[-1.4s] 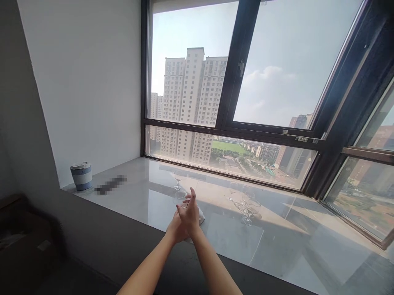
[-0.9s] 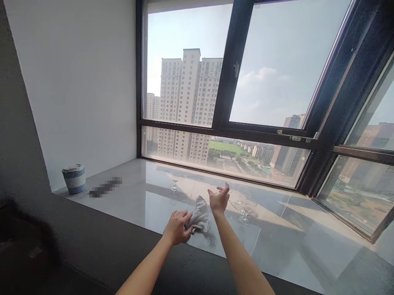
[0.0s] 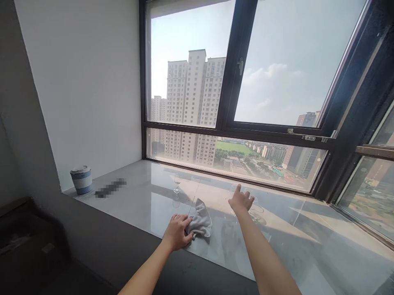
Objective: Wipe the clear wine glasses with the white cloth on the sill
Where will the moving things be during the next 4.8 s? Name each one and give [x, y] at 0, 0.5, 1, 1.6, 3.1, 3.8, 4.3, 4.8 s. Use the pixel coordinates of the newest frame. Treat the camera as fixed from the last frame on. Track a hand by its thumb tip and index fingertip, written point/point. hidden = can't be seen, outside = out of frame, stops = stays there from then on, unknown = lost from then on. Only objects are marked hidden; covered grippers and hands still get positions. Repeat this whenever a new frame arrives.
clear wine glass: [177, 183] [177, 183] [177, 183] [177, 183] [177, 183] [177, 180] [178, 180] [178, 193]
left hand: [192, 233]/[194, 219] [193, 234]/[194, 219] [193, 233]/[194, 220] [193, 233]/[194, 220] [179, 222]/[183, 220] [179, 196]/[178, 190] [182, 192]/[180, 187] [182, 209]/[182, 206]
right hand: [232, 199]/[239, 186] [232, 199]/[239, 186] [231, 198]/[239, 186] [230, 197]/[239, 186] [203, 224]/[201, 207] stops

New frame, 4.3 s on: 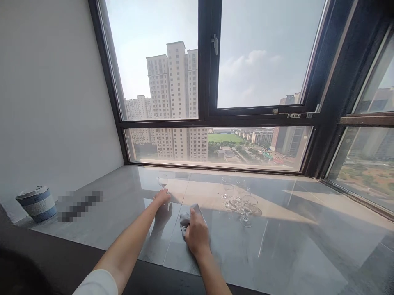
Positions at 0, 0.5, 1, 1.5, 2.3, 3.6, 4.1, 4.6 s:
white cloth: [190, 221] [189, 223] [191, 222] [192, 224] [175, 206] hidden [166, 223] [165, 223]
clear wine glass: [163, 183] [163, 198] [168, 222] [168, 224] [169, 224] [165, 230] stops
left hand: [169, 196]/[168, 191] [170, 216]/[170, 212] [175, 240]/[177, 237] [174, 243]/[177, 243] [172, 244]/[176, 245] [173, 245]/[179, 234] [173, 245]/[179, 231] [179, 244]/[181, 224]
right hand: [193, 227]/[190, 209] [193, 226]/[190, 210] [194, 227]/[193, 211] [194, 227]/[194, 212] [183, 213]/[182, 192] unknown

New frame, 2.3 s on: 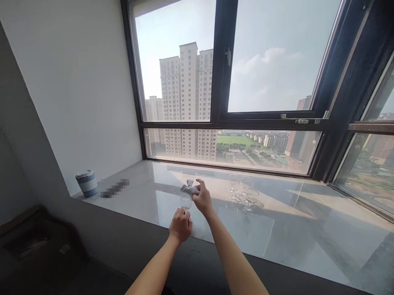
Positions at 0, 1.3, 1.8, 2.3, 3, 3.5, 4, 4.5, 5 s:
white cloth: [191, 189] hidden [183, 201] [183, 201] [187, 191] [188, 209] [192, 213] [204, 218] [204, 218]
clear wine glass: [186, 202] [182, 207] [183, 206] [182, 207] [185, 205] [173, 203] [171, 204] [172, 203] [178, 206]
left hand: [187, 219]/[189, 220] [187, 220]/[192, 213] [187, 220]/[192, 211] [192, 220]/[193, 206] [192, 219]/[194, 214] [184, 215]/[188, 209] [184, 216]/[186, 201] [185, 215]/[187, 204] [191, 220]/[194, 208]

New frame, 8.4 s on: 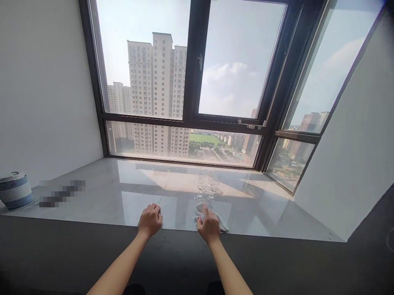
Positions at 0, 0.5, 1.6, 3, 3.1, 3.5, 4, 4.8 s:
white cloth: [208, 218] [210, 220] [206, 221] [220, 215] [220, 213] [215, 211] [213, 209] [221, 212]
clear wine glass: [201, 187] [201, 187] [201, 187] [199, 185] [194, 183] [160, 178] [148, 175] [151, 175]
left hand: [158, 214]/[160, 214] [158, 213]/[160, 213] [158, 213]/[160, 214] [200, 198]/[200, 193] [195, 196]/[196, 193] [164, 189]/[163, 188] [153, 186]/[150, 184] [197, 197]/[200, 196]
right hand: [202, 216]/[203, 202] [202, 217]/[202, 204] [203, 215]/[209, 200] [206, 216]/[213, 199] [207, 216]/[213, 199] [206, 215]/[211, 201] [206, 215]/[211, 201] [207, 215]/[214, 199]

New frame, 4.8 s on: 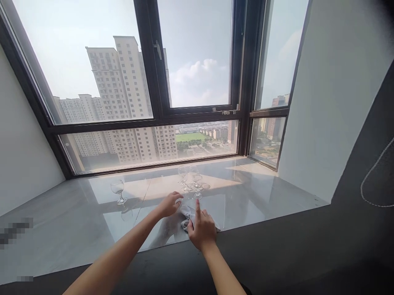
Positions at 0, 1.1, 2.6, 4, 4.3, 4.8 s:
clear wine glass: [183, 182] [138, 192] [111, 196] stops
left hand: [180, 201]/[184, 198] [139, 205]/[143, 201] [126, 208]/[122, 204] [165, 210]/[165, 199] [184, 195]/[184, 189] [186, 193]/[187, 186]
right hand: [193, 220]/[197, 199] [193, 220]/[196, 202] [193, 220]/[194, 208] stops

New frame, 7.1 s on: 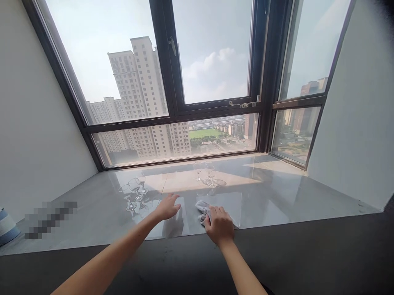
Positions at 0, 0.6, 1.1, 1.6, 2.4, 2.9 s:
clear wine glass: [212, 181] [212, 179] [210, 178] [195, 179] [152, 181] [152, 181]
left hand: [179, 204]/[178, 195] [211, 192]/[215, 185] [209, 194]/[213, 184] [194, 195]/[197, 186] [160, 193]/[158, 190] [168, 191]/[164, 188]

